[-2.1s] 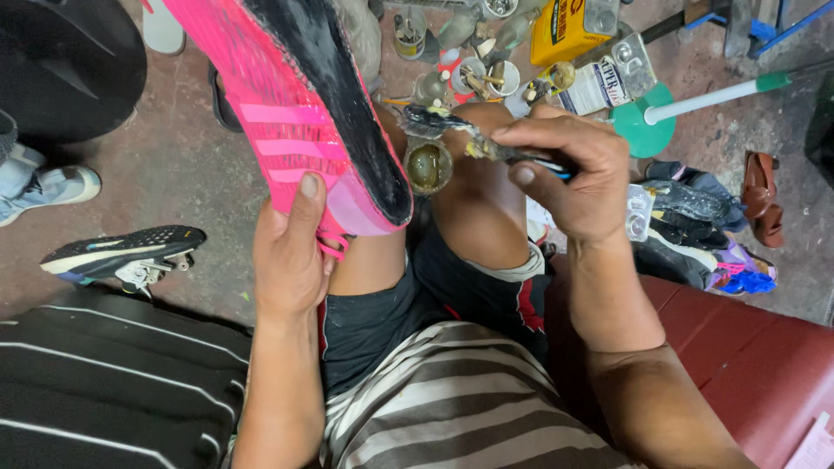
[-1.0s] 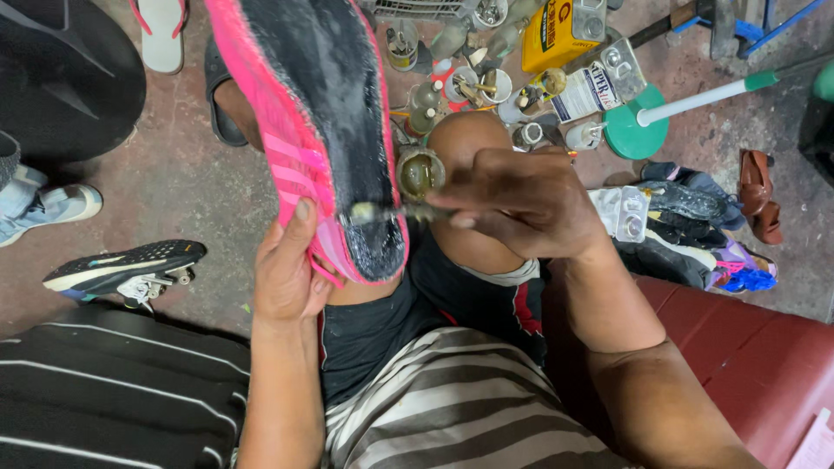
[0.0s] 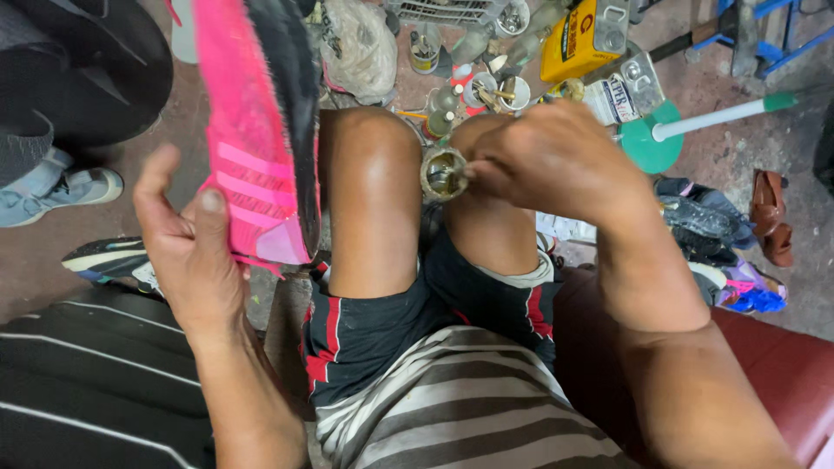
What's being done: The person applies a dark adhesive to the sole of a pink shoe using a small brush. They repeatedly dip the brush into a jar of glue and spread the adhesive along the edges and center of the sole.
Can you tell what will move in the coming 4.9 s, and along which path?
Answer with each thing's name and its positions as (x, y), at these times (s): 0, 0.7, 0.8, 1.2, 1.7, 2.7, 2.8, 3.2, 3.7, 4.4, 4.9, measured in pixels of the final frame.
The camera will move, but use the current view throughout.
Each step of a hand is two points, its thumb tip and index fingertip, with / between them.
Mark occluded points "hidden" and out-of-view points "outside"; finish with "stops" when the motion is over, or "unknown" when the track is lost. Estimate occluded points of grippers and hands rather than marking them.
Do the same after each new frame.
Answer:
pink shoe with black underside: (265, 117) (287, 115) (277, 118) (334, 129) (365, 168) (372, 176) (372, 176) (375, 175) (366, 166) (356, 160) (357, 156)
glue-crusted toothbrush: (463, 173) (502, 206) (500, 196) (528, 181) (518, 133) (494, 131) (492, 135) (483, 141) (470, 149) (455, 159) (454, 139)
left hand: (208, 196)/(191, 168) (223, 174)/(253, 180) (221, 175)/(251, 178) (264, 194)/(271, 215) (293, 212)/(297, 228) (301, 218)/(304, 230) (301, 218)/(304, 231) (300, 218)/(301, 235) (294, 211)/(295, 236) (280, 198)/(287, 236) (287, 200)/(290, 237)
right hand: (479, 177)/(504, 172) (529, 203)/(516, 194) (530, 201)/(515, 192) (550, 199)/(554, 174) (541, 152)/(550, 123) (515, 146)/(520, 117) (512, 149)/(517, 121) (504, 155)/(506, 127) (492, 159)/(493, 133) (492, 173)/(484, 149) (486, 150)/(476, 132)

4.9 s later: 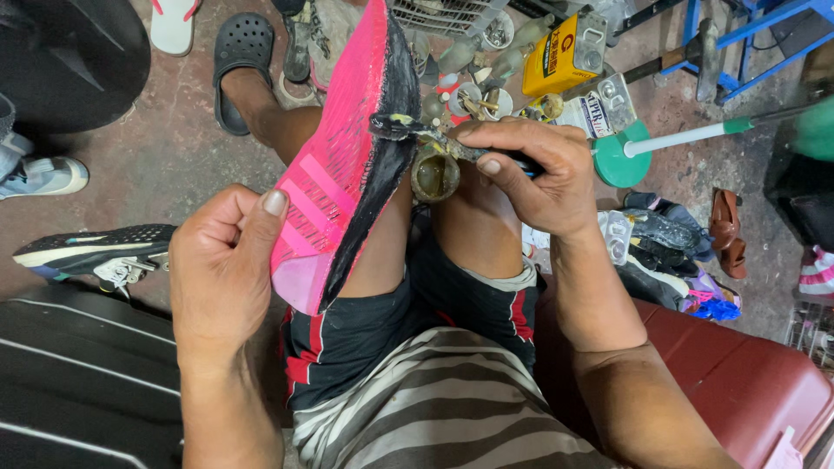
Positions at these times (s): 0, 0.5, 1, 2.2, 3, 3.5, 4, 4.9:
pink shoe with black underside: (352, 156) (344, 161) (339, 162) (356, 176) (358, 179) (356, 186) (347, 181) (347, 176)
glue-crusted toothbrush: (450, 143) (460, 117) (452, 159) (527, 185) (473, 164) (483, 136) (453, 161) (454, 164)
left hand: (278, 198)/(280, 236) (277, 202)/(280, 236) (259, 203)/(268, 236) (278, 211)/(283, 237) (283, 211)/(280, 241) (282, 216)/(277, 247) (275, 214)/(270, 248) (275, 210)/(271, 247)
right hand: (481, 155)/(471, 137) (478, 137)/(483, 109) (484, 170)/(478, 142) (562, 199)/(548, 172) (501, 180)/(498, 149) (498, 159)/(511, 123) (478, 179)/(474, 143) (484, 180)/(475, 155)

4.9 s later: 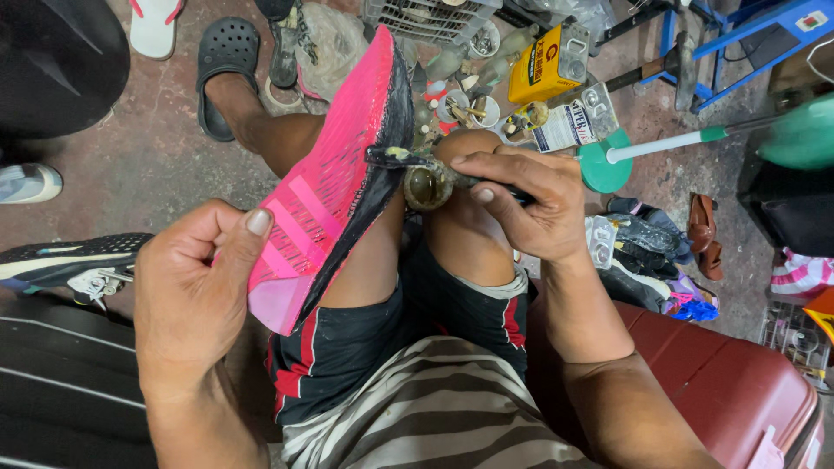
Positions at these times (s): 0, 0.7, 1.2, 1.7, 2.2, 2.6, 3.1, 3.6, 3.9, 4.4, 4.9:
pink shoe with black underside: (339, 182) (338, 187) (332, 183) (333, 178) (226, 134) (189, 161) (151, 154) (173, 178) (131, 182) (165, 202) (217, 203)
glue-crusted toothbrush: (446, 171) (464, 144) (432, 170) (457, 136) (480, 139) (462, 182) (452, 188) (480, 205) (484, 204) (528, 201) (323, 240)
left hand: (265, 217)/(261, 255) (264, 216)/(259, 255) (261, 208)/(254, 249) (240, 208)/(254, 235) (195, 198)/(213, 181) (192, 215)/(199, 163) (159, 201)/(193, 185) (146, 199)/(143, 169) (115, 219)/(120, 189) (94, 222)/(107, 163) (132, 201)/(165, 178)
right hand: (476, 186)/(468, 161) (482, 163)/(484, 133) (457, 186)/(453, 155) (475, 161)/(469, 130) (512, 165)/(505, 140) (480, 198)/(492, 200) (466, 191)/(486, 186) (515, 197)/(510, 200) (517, 198)/(505, 203) (557, 202)/(526, 191) (365, 259)/(333, 233)

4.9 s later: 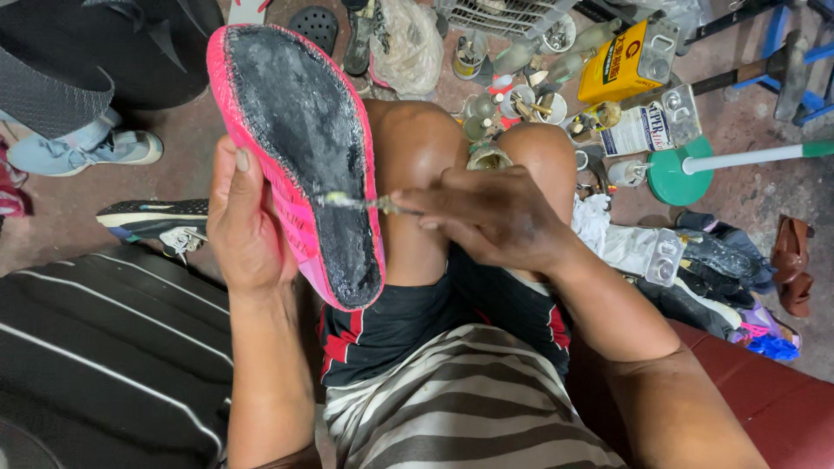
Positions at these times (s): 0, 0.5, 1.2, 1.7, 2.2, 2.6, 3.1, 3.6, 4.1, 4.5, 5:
pink shoe with black underside: (302, 163) (327, 169) (258, 139) (285, 154) (298, 156) (324, 158) (333, 182) (307, 176) (311, 183) (283, 158) (236, 136)
glue-crusted toothbrush: (388, 205) (377, 156) (564, 143) (499, 171) (554, 193) (452, 177) (387, 141) (425, 124) (420, 169) (423, 197) (549, 178)
left hand: (239, 151)/(265, 136) (275, 163)/(291, 120) (236, 163)/(247, 134) (258, 163)/(260, 126) (247, 159)/(268, 119) (276, 167)/(292, 129) (296, 186)/(302, 146) (255, 181)/(269, 142) (250, 161)/(263, 131) (231, 150)/(240, 113) (214, 168)/(211, 139)
right hand: (424, 228)/(399, 198) (409, 185)/(395, 147) (601, 167)/(598, 151) (508, 179)/(523, 171) (589, 191)/(571, 186) (503, 197)/(484, 171) (419, 166)/(410, 127) (453, 157)/(440, 115) (450, 190)/(437, 159) (456, 211)/(433, 181) (582, 196)/(591, 195)

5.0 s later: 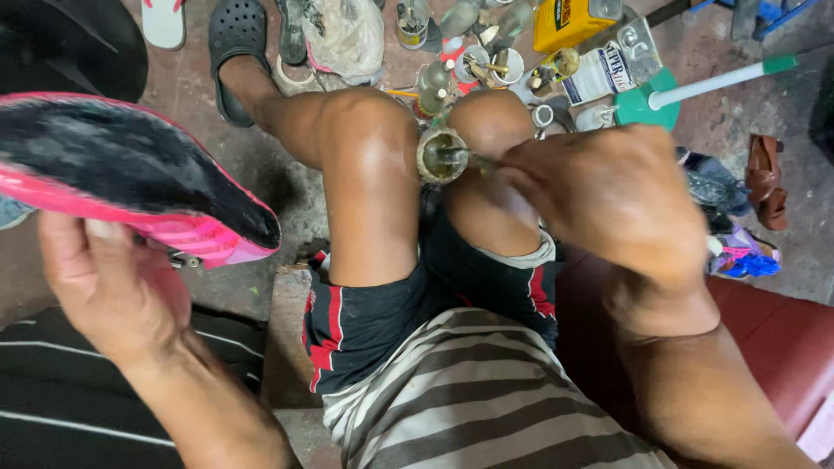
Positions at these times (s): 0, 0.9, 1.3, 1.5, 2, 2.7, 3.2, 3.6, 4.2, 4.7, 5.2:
pink shoe with black underside: (124, 176) (158, 190) (233, 189) (256, 190) (249, 191) (101, 208) (103, 189) (117, 178) (141, 179) (226, 208) (296, 220)
glue-crusted toothbrush: (480, 163) (489, 174) (434, 182) (410, 187) (370, 166) (434, 172) (460, 143) (505, 127) (443, 110) (414, 63) (408, 11)
left hand: (101, 219)/(97, 184) (246, 215)/(233, 192) (241, 210)/(227, 182) (238, 212)/(227, 180) (243, 213)/(230, 184) (225, 237)/(240, 191) (82, 245)/(48, 205) (81, 245)/(66, 198) (126, 261)/(90, 213) (196, 315)/(198, 195) (226, 280)/(205, 170)
right hand: (516, 178)/(527, 175) (530, 176)/(505, 160) (470, 193)/(453, 171) (442, 199)/(427, 173) (411, 185)/(394, 153) (451, 187)/(449, 152) (489, 188)/(461, 161) (520, 171)/(482, 185) (469, 115)/(437, 145) (434, 64)/(380, 71) (403, 60)/(376, 45)

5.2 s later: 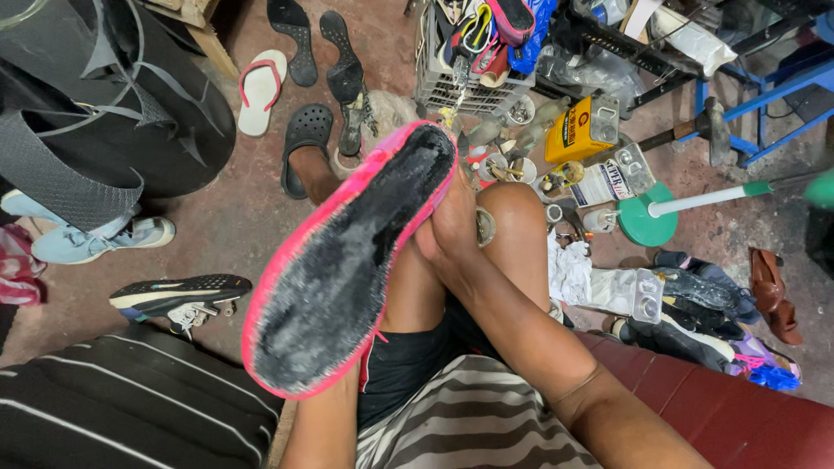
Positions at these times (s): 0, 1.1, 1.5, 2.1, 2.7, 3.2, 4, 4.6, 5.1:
pink shoe with black underside: (352, 258) (341, 223) (301, 212) (300, 219) (299, 227) (289, 229) (295, 231) (297, 245) (314, 255)
glue-crusted toothbrush: (451, 117) (455, 112) (413, 214) (383, 248) (383, 281) (356, 262) (380, 218) (387, 199) (401, 195)
left hand: (307, 289)/(300, 210) (317, 221)/(316, 178) (264, 197)/(267, 173) (264, 196)/(267, 186) (256, 197)/(264, 188) (240, 207)/(258, 183) (257, 223)/(261, 187) (255, 232)/(261, 185) (279, 232)/(277, 184)
right hand: (443, 149)/(424, 138) (459, 122)/(434, 122) (438, 219)/(432, 208) (403, 253)/(401, 236) (406, 282)/(398, 264) (383, 268)/(372, 249) (395, 236)/(389, 213) (405, 218)/(402, 193) (419, 223)/(413, 195)

